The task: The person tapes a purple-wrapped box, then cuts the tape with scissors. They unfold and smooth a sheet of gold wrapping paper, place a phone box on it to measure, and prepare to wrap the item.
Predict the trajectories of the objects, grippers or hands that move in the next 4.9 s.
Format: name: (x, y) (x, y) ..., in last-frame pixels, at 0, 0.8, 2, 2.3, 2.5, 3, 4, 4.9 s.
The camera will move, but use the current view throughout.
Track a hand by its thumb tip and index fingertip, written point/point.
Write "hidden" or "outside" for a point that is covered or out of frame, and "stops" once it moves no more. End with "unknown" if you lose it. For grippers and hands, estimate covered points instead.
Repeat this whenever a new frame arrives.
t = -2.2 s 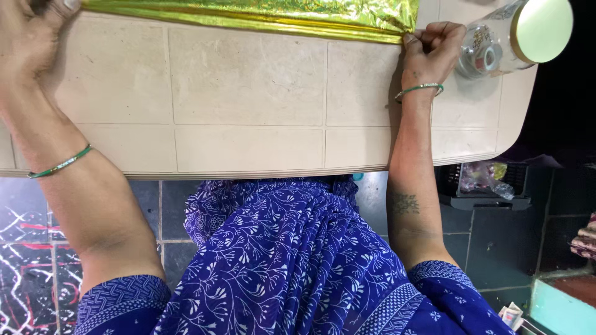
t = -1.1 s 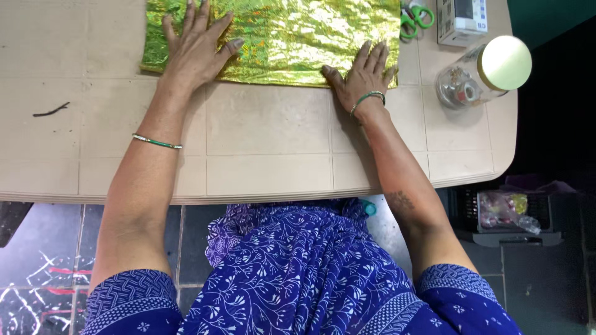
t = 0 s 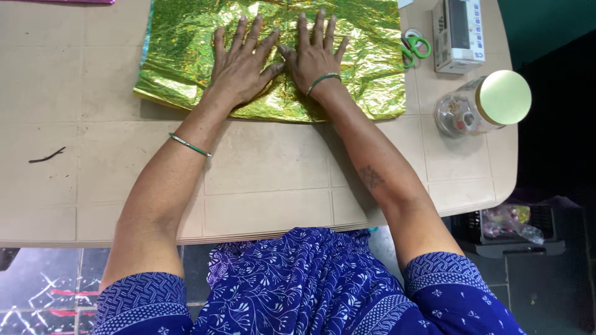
gold wrapping paper sheet: (275, 51) (273, 54) (280, 77) (275, 79) (275, 81) (280, 73) (277, 69) (283, 66)
left hand: (283, 66)/(279, 31) (221, 47)/(190, 19) unknown
right hand: (283, 48)/(305, 12) (278, 55)/(303, 22) (299, 77)/(331, 42) stops

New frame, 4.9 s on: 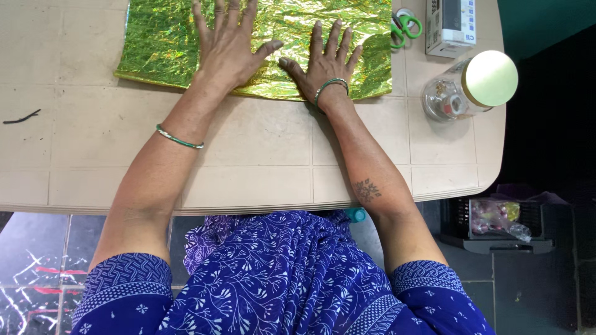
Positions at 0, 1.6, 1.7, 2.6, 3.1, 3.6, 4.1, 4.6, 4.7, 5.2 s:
white phone box: (451, 24) hidden hidden (388, 5) (341, 23) (329, 46) (312, 51) (306, 54) (305, 57) (300, 59)
left hand: (280, 42)/outside (293, 57)/(275, 18) (294, 57)/(276, 18) (294, 61)/(276, 17) (295, 60)/(277, 16) (296, 61)/(276, 14) (289, 64)/(276, 22) (256, 25)/(257, 7) (250, 25)/(257, 19) (254, 27)/(261, 28)

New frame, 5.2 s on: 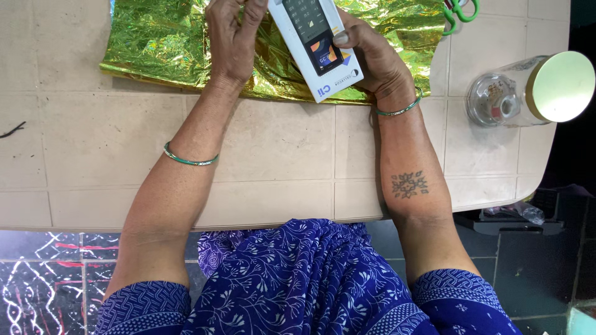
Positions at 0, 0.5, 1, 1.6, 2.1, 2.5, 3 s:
white phone box: (314, 43) (308, 45) (287, 50) (275, 35) (278, 42) (282, 46) (283, 49)
left hand: (261, 6)/(268, 6) (265, 4)/(259, 19) (248, 9)/outside outside outside/(235, 11) outside/(243, 14) (253, 6)/(249, 17)
right hand: (338, 42)/(309, 11) (335, 44)/(307, 10) (331, 50)/(307, 9) (334, 63)/(299, 23) (321, 78)/(297, 34) stops

